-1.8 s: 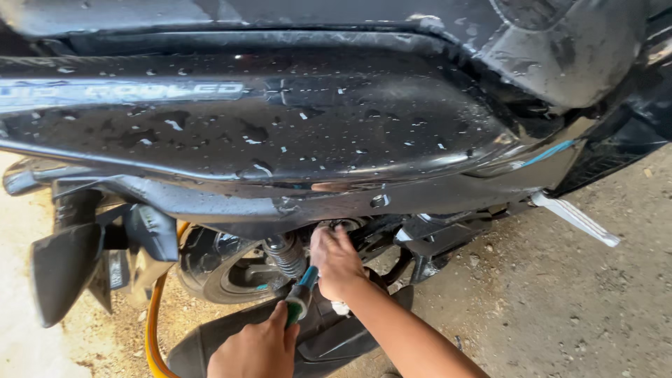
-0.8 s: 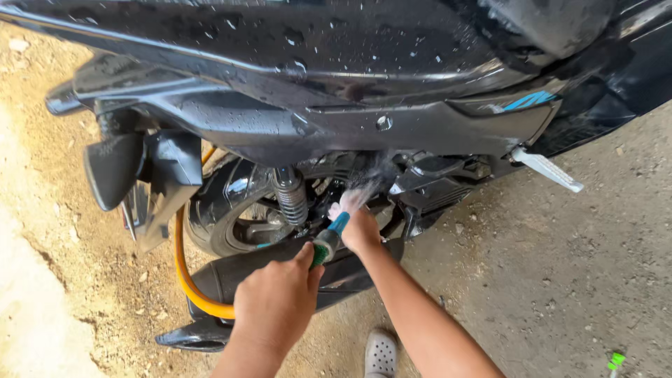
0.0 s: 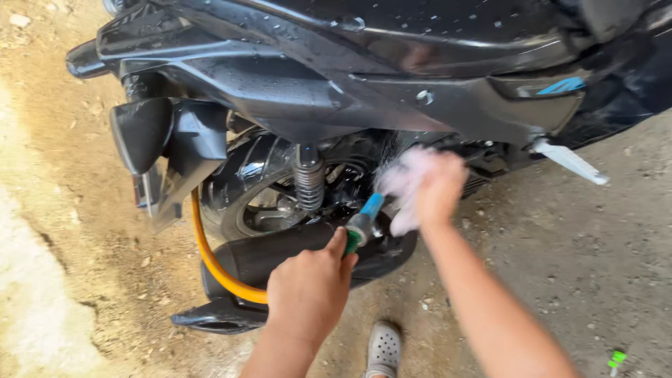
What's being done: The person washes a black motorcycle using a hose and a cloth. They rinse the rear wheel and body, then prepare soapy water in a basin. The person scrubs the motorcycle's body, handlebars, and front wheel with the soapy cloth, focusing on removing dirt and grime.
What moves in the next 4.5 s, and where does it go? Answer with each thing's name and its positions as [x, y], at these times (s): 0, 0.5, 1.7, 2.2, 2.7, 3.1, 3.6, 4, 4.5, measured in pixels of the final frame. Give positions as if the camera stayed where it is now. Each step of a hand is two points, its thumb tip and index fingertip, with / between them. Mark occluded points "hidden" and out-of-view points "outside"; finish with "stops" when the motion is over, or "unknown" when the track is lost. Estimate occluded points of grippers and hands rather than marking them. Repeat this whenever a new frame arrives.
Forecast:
yellow hose with blue spray nozzle: [358, 228] [365, 212] [368, 227] [342, 209] [334, 223] [330, 224] [308, 231] [292, 232] [293, 248]
pale pink cloth: [410, 187] [439, 172] [425, 214] [430, 206] [360, 188] [390, 158] [349, 195] [309, 275] [357, 222]
left hand: [354, 257]/[344, 229] [359, 244]/[347, 221] [355, 258]/[350, 225] [336, 243]/[324, 213] [330, 259]/[315, 225] [328, 262]/[312, 227] [305, 257]/[295, 234] [282, 258]/[274, 248] [279, 274]/[273, 255]
right hand: [432, 171]/[436, 154] [433, 167]/[434, 161] [431, 224]/[430, 228] [455, 198]/[468, 204] [352, 150]/[351, 134] [397, 153]/[401, 148] [356, 215]/[356, 207] [298, 290]/[306, 288] [371, 216]/[363, 202]

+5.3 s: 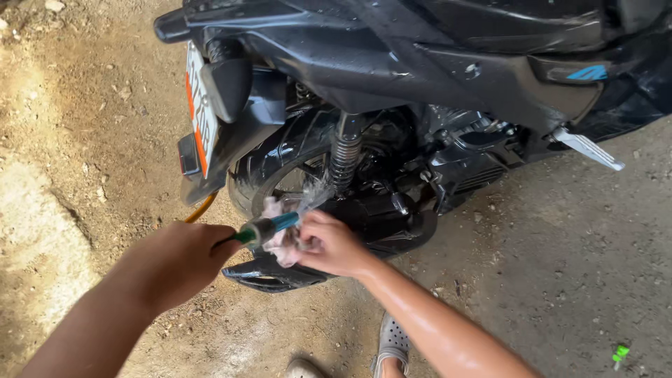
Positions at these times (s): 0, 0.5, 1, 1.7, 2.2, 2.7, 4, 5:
yellow hose with blue spray nozzle: [258, 231] [255, 197] [202, 171] [234, 222] [331, 197] [345, 177] [159, 226] [103, 289]
pale pink cloth: [284, 236] [338, 198] [238, 195] [282, 194] [360, 188] [380, 157] [380, 138] [316, 162]
left hand: [236, 243]/[226, 256] [232, 208]/[221, 200] [159, 188]/[159, 187] [209, 247]/[218, 215] [315, 212]/[303, 206] [329, 193]/[314, 192] [104, 222]/[94, 217] [84, 310]/[70, 322]
right hand: [296, 256]/[311, 253] [352, 206]/[345, 193] [252, 180]/[246, 185] [260, 201]/[278, 179] [361, 175]/[365, 176] [372, 165]/[392, 150] [389, 143]/[402, 108] [334, 161]/[327, 126]

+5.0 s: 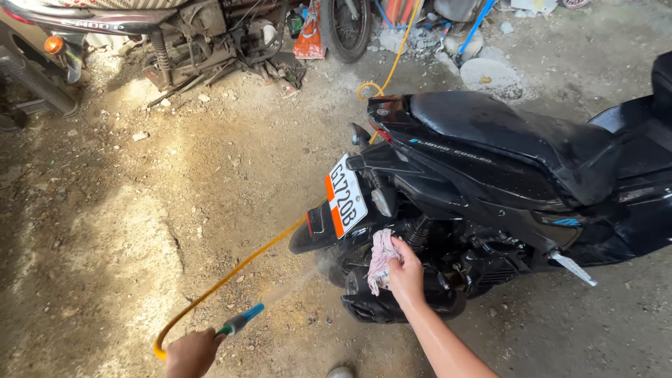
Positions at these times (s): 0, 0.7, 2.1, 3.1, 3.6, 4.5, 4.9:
yellow hose with blue spray nozzle: [234, 324] [270, 285] [655, 119] [544, 220] [502, 240] [561, 233] [559, 231]
pale pink cloth: [382, 259] [379, 263] [597, 332] [617, 326] [572, 262] [508, 245] [529, 231]
left hand: [225, 335]/[212, 344] [259, 298]/[246, 297] [656, 128]/[651, 126] [544, 225]/[538, 220] [498, 234]/[491, 231] [554, 242]/[548, 240] [553, 242]/[547, 238]
right hand: [392, 260]/[389, 241] [390, 260]/[388, 241] [618, 335]/[633, 324] [636, 322]/[644, 313] [590, 271]/[586, 265] [524, 248]/[527, 238] [533, 243]/[537, 236]

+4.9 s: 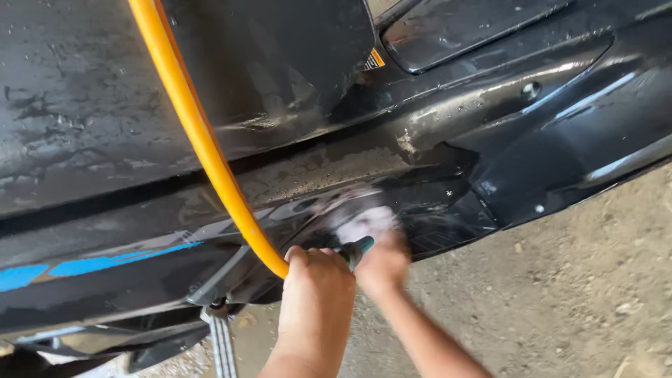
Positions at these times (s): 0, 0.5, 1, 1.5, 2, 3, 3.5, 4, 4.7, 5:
yellow hose with blue spray nozzle: [348, 254] [271, 302] [135, 345] [317, 365] [507, 254] [470, 215] [456, 199] [554, 226] outside outside
pale pink cloth: [368, 225] [394, 225] [251, 295] [382, 273] [580, 184] outside outside [636, 32] [641, 127] outside
left hand: [328, 282]/[321, 272] [259, 335]/[249, 338] outside outside [478, 295]/[441, 282] unknown
right hand: [372, 246]/[382, 231] [391, 245]/[393, 232] [258, 281]/[255, 279] [397, 246]/[388, 238] [619, 157]/[612, 141] outside outside [599, 28]/outside outside outside

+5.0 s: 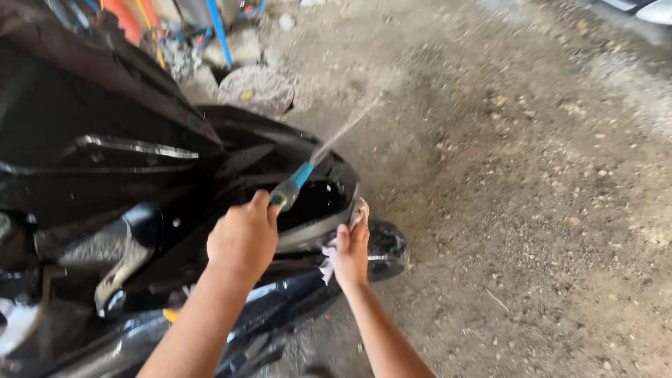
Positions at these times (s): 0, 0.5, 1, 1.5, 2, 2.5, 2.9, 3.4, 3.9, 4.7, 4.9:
yellow hose with blue spray nozzle: [285, 193] [241, 236] [302, 358] outside outside outside [294, 369] outside outside [227, 352] [229, 363]
pale pink cloth: [344, 242] [342, 204] [362, 222] [349, 241] [269, 354] [305, 356] [352, 330] [382, 296] [355, 262] [219, 235] [245, 253]
left hand: [276, 207]/[263, 209] [225, 254]/[208, 263] outside/[269, 373] outside outside outside outside outside outside [228, 370]/outside [230, 377]/outside
right hand: [341, 223]/[365, 205] [294, 210]/[298, 184] [355, 189]/[359, 176] [343, 250]/[349, 230] [284, 338]/[281, 323] [312, 336]/[302, 323] [357, 311]/[346, 299] [389, 279]/[376, 268] [358, 249]/[348, 236] [228, 259]/[205, 254] [269, 268]/[249, 264]

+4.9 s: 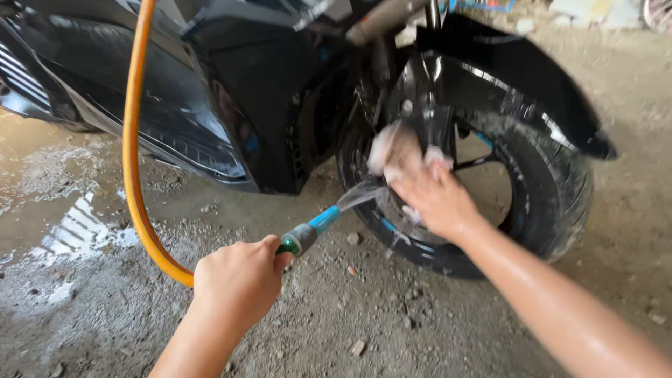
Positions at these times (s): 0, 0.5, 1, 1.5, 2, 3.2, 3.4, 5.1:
yellow hose with blue spray nozzle: [299, 238] [273, 245] [352, 232] [371, 235] [370, 248] [342, 290] [348, 314] hidden
pale pink cloth: [404, 160] [387, 131] [379, 182] [394, 222] [406, 221] [337, 205] [325, 165] [319, 144]
left hand: [287, 254]/[269, 258] [273, 271]/[255, 284] [366, 255]/[378, 269] [386, 262]/[395, 274] [381, 274]/[390, 288] [350, 315]/[356, 328] [357, 317]/[362, 329] unknown
right hand: [410, 202]/[397, 174] [386, 151]/[368, 127] [380, 201]/[376, 190] [412, 219]/[394, 203] [424, 209]/[408, 191] [352, 191]/[346, 174] [347, 132]/[342, 116] [333, 112]/[322, 120]

